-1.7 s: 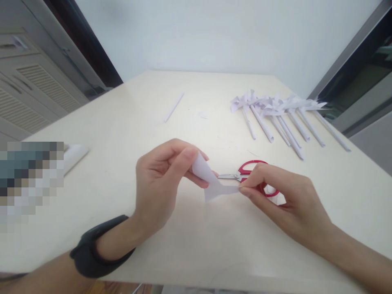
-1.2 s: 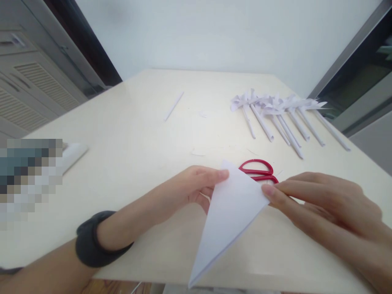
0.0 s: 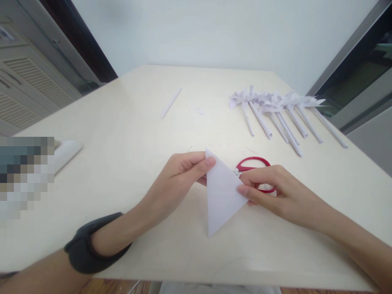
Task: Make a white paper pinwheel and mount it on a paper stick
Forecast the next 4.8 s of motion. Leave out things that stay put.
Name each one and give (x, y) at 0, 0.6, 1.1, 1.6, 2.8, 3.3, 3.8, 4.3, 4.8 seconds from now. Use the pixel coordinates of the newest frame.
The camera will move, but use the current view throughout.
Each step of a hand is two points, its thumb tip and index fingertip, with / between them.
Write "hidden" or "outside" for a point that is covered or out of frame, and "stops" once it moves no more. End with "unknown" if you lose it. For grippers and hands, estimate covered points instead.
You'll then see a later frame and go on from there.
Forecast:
folded white paper triangle: (221, 193) (221, 192) (219, 182) (212, 171) (199, 184) (199, 186) stops
red-handled scissors: (242, 173) (242, 173) (243, 173) (239, 169) (251, 191) (244, 188) (244, 188) (244, 189) (243, 191)
left hand: (219, 158)/(230, 173) (217, 158)/(229, 163) (229, 185)/(235, 179) (219, 173)/(225, 161) (217, 169)/(227, 176) (218, 167)/(227, 173) (218, 165)/(223, 175) (218, 165)/(223, 178) (211, 160)/(213, 175)
right hand: (237, 189)/(261, 203) (239, 187)/(259, 203) (255, 170)/(255, 176) (252, 178)/(258, 182) (263, 208)/(234, 219) (245, 199)/(237, 215) (242, 198)/(248, 222) (232, 205)/(252, 222) (232, 205)/(249, 220)

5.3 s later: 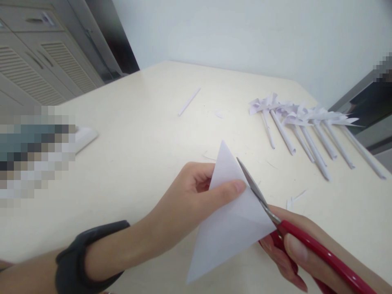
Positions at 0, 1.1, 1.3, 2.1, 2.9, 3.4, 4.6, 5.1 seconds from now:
folded white paper triangle: (229, 216) (233, 218) (233, 218) (240, 228) (241, 230) (242, 231) (242, 235) (238, 231)
red-handled scissors: (282, 226) (279, 223) (281, 221) (278, 222) (277, 222) (277, 221) hidden (280, 199)
left hand: (247, 185)/(246, 204) (252, 185)/(245, 207) (243, 173)/(244, 193) (249, 184)/(256, 205) (249, 185)/(262, 201) (249, 187)/(263, 199) (254, 193)/(260, 213) (251, 191)/(254, 213)
right hand: (280, 241)/(283, 269) (264, 229)/(279, 260) (268, 224)/(280, 258) (271, 216)/(278, 256) (268, 216)/(287, 272) (270, 217)/(293, 281) unknown

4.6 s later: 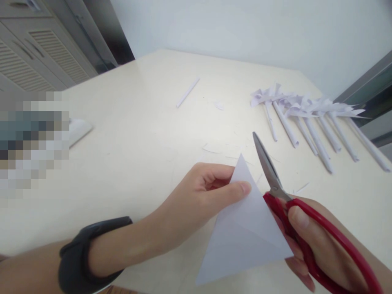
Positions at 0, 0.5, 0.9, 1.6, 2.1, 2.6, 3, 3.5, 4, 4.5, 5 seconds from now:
folded white paper triangle: (244, 230) (239, 225) (242, 208) (239, 197) (240, 203) (238, 196) (243, 206) (235, 185) (232, 171) (227, 168) (217, 161)
red-handled scissors: hidden (284, 192) (294, 184) (306, 172) (305, 174) (312, 171) (304, 173) (301, 173) (294, 184) (295, 187) (296, 190)
left hand: (256, 186)/(262, 207) (253, 184)/(256, 207) (261, 214)/(263, 219) (261, 196)/(268, 199) (264, 211)/(271, 197) (247, 196)/(252, 167) (268, 204)/(262, 193) (253, 183)/(254, 179) (253, 193)/(250, 174) (265, 230)/(267, 239) (258, 213)/(251, 236)

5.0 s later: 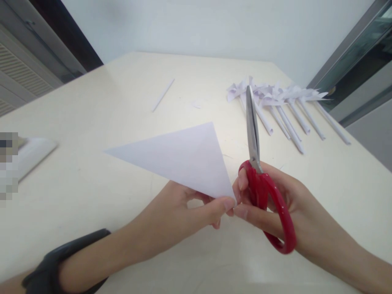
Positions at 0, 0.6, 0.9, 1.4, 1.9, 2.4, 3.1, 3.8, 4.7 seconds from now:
folded white paper triangle: (186, 160) (177, 159) (156, 147) (151, 147) (152, 149) (153, 149) (152, 148) (152, 151) (181, 172)
red-handled scissors: (258, 176) (261, 169) (256, 196) (251, 202) (246, 208) (244, 207) (241, 205) (241, 204) (265, 184)
left hand: (230, 203)/(222, 226) (227, 197)/(217, 223) (218, 178)/(221, 196) (214, 172)/(217, 192) (216, 173)/(218, 190) (218, 173)/(219, 189) (217, 172)/(219, 191) (218, 175)/(219, 197) (221, 196)/(210, 223)
right hand: (229, 214)/(242, 198) (233, 209)/(249, 196) (266, 214)/(258, 227) unknown

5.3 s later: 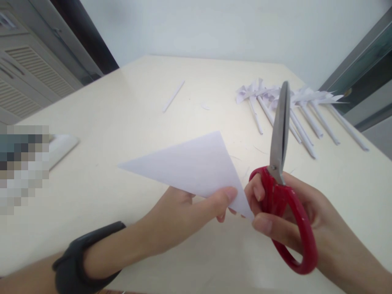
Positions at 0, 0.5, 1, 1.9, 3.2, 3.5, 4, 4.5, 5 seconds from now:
folded white paper triangle: (197, 171) (197, 178) (177, 163) (173, 159) (178, 163) (213, 184) (213, 193) (192, 178) (190, 177)
red-handled scissors: (277, 185) (271, 181) (266, 189) (255, 205) (258, 198) (272, 176) (271, 181) (262, 197) (257, 208)
left hand: (231, 189)/(222, 217) (231, 197)/(225, 216) (218, 176)/(206, 210) (214, 169)/(204, 203) (215, 170)/(205, 206) (238, 205)/(228, 234) (236, 191)/(243, 187) (218, 171)/(220, 176) (217, 166)/(219, 168)
right hand: (241, 228)/(258, 210) (235, 219)/(256, 203) unknown

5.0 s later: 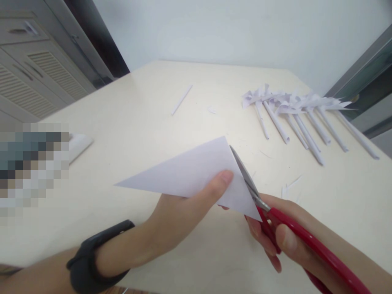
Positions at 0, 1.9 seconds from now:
left hand: (227, 169)/(228, 171) (231, 167)/(230, 203)

